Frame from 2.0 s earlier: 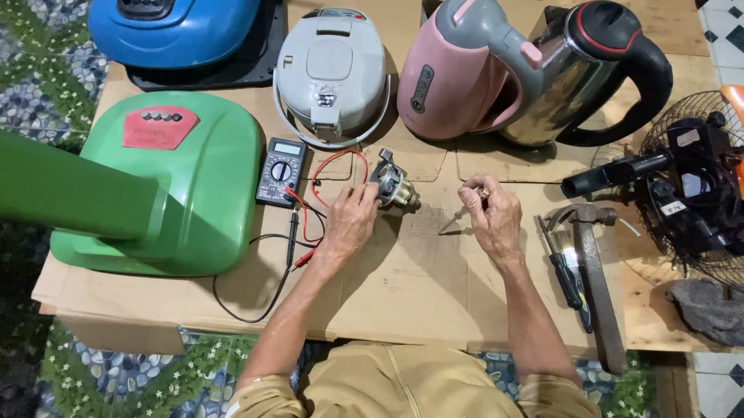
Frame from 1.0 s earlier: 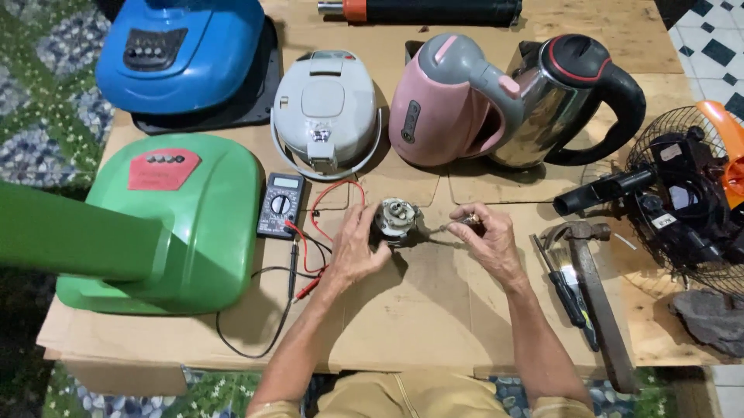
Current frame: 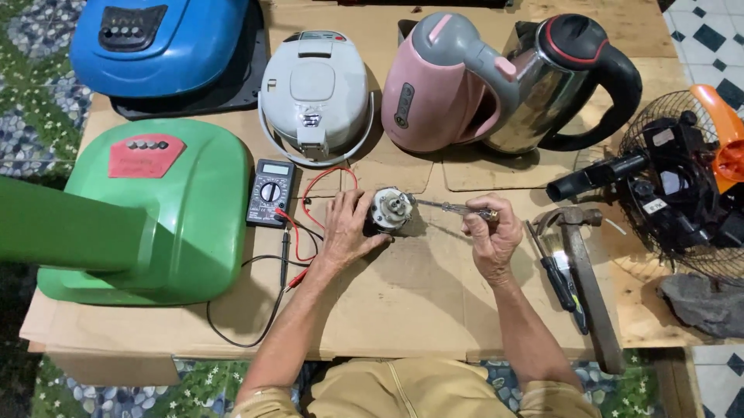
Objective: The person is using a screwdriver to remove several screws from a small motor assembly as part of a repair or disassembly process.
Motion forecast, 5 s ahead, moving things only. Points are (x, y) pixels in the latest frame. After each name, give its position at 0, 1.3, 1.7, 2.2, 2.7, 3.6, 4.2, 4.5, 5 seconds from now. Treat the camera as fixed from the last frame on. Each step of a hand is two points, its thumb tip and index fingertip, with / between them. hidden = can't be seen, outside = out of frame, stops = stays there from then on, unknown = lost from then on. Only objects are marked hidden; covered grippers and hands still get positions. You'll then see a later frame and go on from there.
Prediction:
small metal motor with white plastic gear housing: (391, 209) (393, 211) (389, 206) (387, 206) (387, 202) (395, 215) (396, 214) (396, 220) (400, 231)
clear-handled screwdriver with brass cap: (456, 208) (433, 201) (419, 189) (419, 185) (417, 187) (423, 205) (421, 210) (424, 213) (426, 212)
left hand: (384, 237)/(374, 190) (391, 240)/(378, 192) (394, 236)/(370, 185) (351, 210)/(351, 206) (395, 229)/(371, 186) (405, 239)/(386, 195) (399, 243)/(384, 187) (394, 251)/(388, 190) (400, 280)/(395, 200)
right hand: (466, 212)/(470, 203) (428, 203)/(438, 195) (408, 193)/(418, 181) (411, 189)/(421, 178) (409, 192)/(418, 179) (416, 212)/(421, 197) (413, 215)/(417, 202) (417, 219)/(421, 207) (422, 220)/(425, 207)

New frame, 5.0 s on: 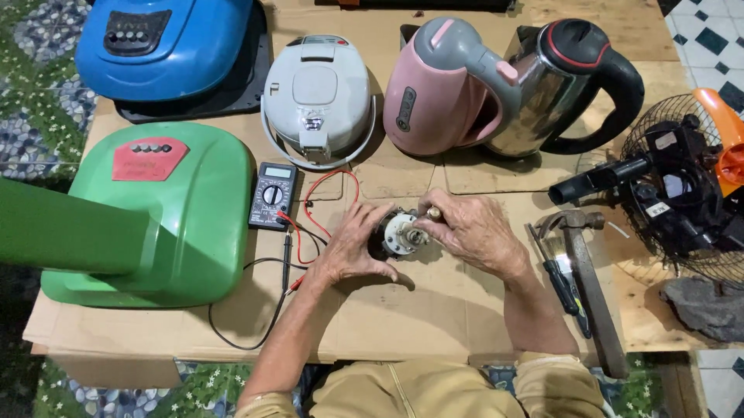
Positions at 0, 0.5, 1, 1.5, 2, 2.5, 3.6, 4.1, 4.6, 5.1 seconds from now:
small metal motor with white plastic gear housing: (400, 233) (399, 232) (404, 233) (405, 231) (396, 221) (399, 229) (420, 244) (414, 243) (380, 225) (362, 208)
clear-handled screwdriver with brass cap: (427, 215) (425, 212) (434, 221) (446, 233) (437, 208) (431, 207) (461, 229) (457, 230) (436, 217) (447, 201)
left hand: (400, 283)/(395, 203) (404, 272)/(369, 218) (410, 268)/(381, 217) (405, 261)/(382, 216) (397, 253)/(372, 211) (403, 265)/(383, 213) (404, 227)/(400, 235) (405, 227)/(410, 207) (359, 208)/(376, 193) (338, 197)/(351, 164)
right hand: (422, 222)/(425, 210) (416, 218)/(420, 209) (422, 226)/(423, 213) (437, 238)/(432, 224) (433, 218)/(435, 204) (419, 216)/(418, 204) (453, 230)/(452, 230) (450, 232)/(445, 230) (436, 223)/(426, 215) (459, 203)/(461, 192)

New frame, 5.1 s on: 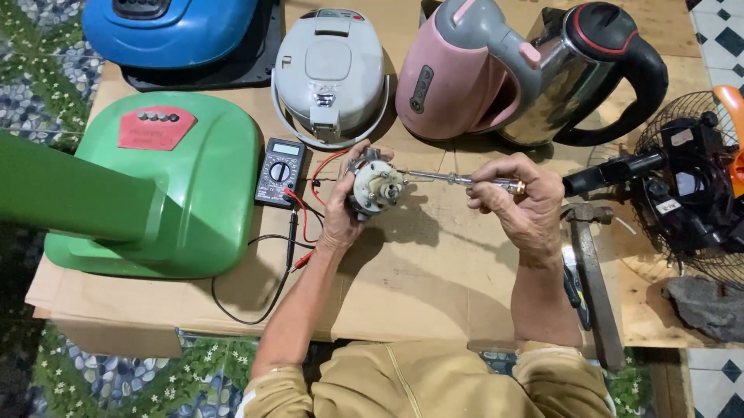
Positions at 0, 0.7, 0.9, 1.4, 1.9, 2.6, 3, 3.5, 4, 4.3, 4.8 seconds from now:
clear-handled screwdriver with brass cap: (463, 180) (441, 180) (439, 180) (440, 181) (441, 179) (446, 185) (445, 189) (444, 187) (443, 188) (442, 188) (436, 191)
left hand: (349, 173)/(364, 140) (329, 165)/(358, 138) (326, 166)/(356, 138) (327, 167)/(355, 139) (332, 168)/(353, 137) (345, 171)/(357, 140) stops
right hand: (474, 183)/(477, 173) (444, 183)/(447, 170) (443, 182)/(445, 171) (444, 184)/(445, 175) (447, 180)/(448, 168) (448, 187)/(449, 177) (448, 192)/(448, 181) (448, 190)/(448, 180) (449, 190)/(451, 181) (449, 192)/(446, 184) (445, 193)/(444, 190)

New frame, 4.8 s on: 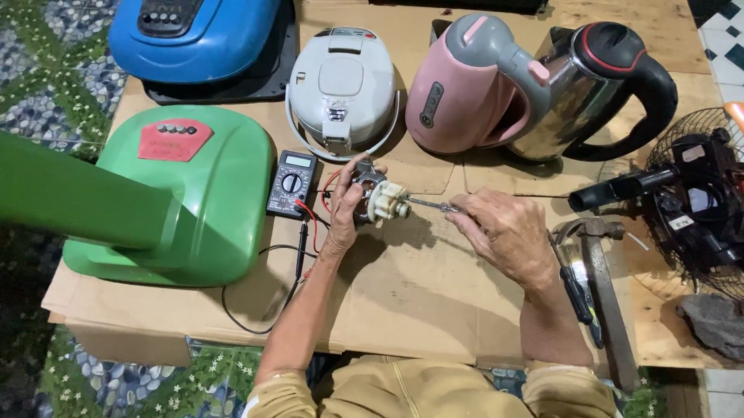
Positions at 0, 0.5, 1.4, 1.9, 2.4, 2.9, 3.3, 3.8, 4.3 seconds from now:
clear-handled screwdriver with brass cap: (443, 207) (442, 209) (438, 207) (433, 209) (424, 207) (419, 210) (419, 210) (436, 209) (435, 210)
left hand: (356, 184)/(363, 152) (355, 185)/(365, 152) (347, 184)/(361, 152) (345, 181)/(362, 149) (337, 180)/(352, 150) (340, 178)/(361, 151) (346, 176)/(366, 152) (345, 183)/(357, 153) (353, 194)/(355, 152)
right hand: (451, 208)/(450, 205) (447, 213)/(446, 207) (443, 210)/(443, 208) (441, 215)/(438, 216) (435, 211)/(435, 215) (431, 221)/(436, 217) (440, 220)/(443, 218) (442, 221)/(453, 219) (445, 210)/(449, 233)

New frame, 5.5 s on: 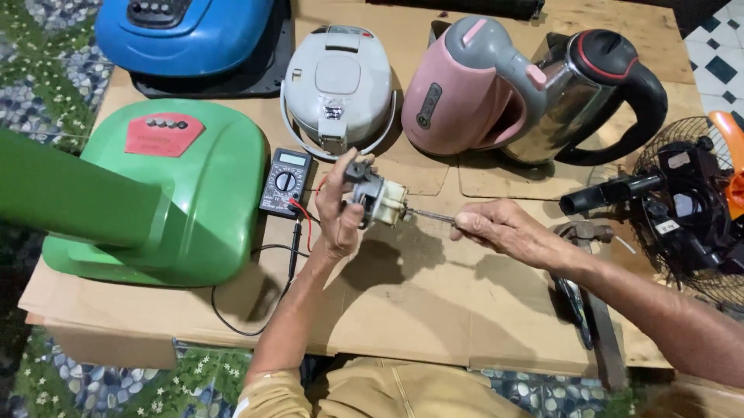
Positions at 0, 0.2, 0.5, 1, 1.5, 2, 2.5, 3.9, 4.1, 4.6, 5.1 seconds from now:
small metal motor with white plastic gear housing: (378, 199) (381, 198) (383, 204) (386, 214) (380, 217) (371, 214) (366, 201) (365, 209) (361, 208) stops
clear-handled screwdriver with brass cap: (444, 218) (444, 217) (444, 215) (429, 219) (427, 217) (415, 214) (412, 215) (402, 214) (399, 214) (409, 218) (411, 218)
left hand: (357, 207)/(357, 151) (362, 206)/(359, 153) (358, 194)/(366, 156) (374, 187)/(390, 174) (363, 188)/(385, 179) (345, 190)/(371, 173) (337, 189)/(354, 158) (339, 193)/(351, 168) (329, 192)/(342, 164) (330, 195)/(338, 166) (330, 204)/(330, 169)
right hand: (459, 214)/(457, 242) (458, 218)/(460, 239) (457, 219)/(456, 222) (462, 232)/(450, 215) (452, 217)/(447, 211) (433, 214)/(433, 211) (422, 221)/(433, 215) (423, 217)/(424, 216) (419, 214)/(422, 213) (430, 221)/(434, 219) (419, 225)/(426, 238)

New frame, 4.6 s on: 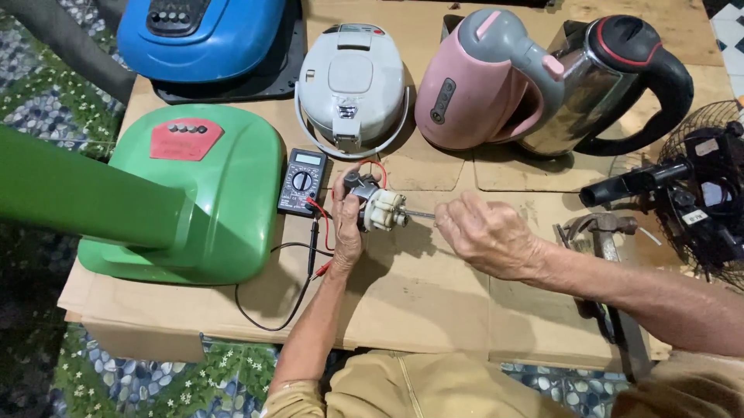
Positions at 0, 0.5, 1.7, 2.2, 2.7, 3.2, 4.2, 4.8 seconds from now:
small metal motor with white plastic gear housing: (377, 206) (374, 207) (374, 209) (377, 209) (393, 211) (404, 215) (410, 208) (411, 209)
clear-handled screwdriver with brass cap: (427, 215) (428, 214) (438, 207) (438, 206) (445, 211) (461, 216) (460, 211) (465, 209)
left hand: (347, 193)/(354, 165) (347, 202)/(346, 167) (343, 191)/(369, 169) (346, 190)/(370, 169) (364, 193)/(378, 172) (381, 199)/(385, 173) (394, 186)/(410, 177) (388, 189)/(397, 168)
right hand: (447, 217)/(452, 215) (436, 221)/(443, 233) (453, 210)/(451, 201) (453, 206)/(451, 201) (469, 218)/(467, 214) (475, 222)/(473, 227) (483, 218)/(487, 229) (477, 218)/(487, 218)

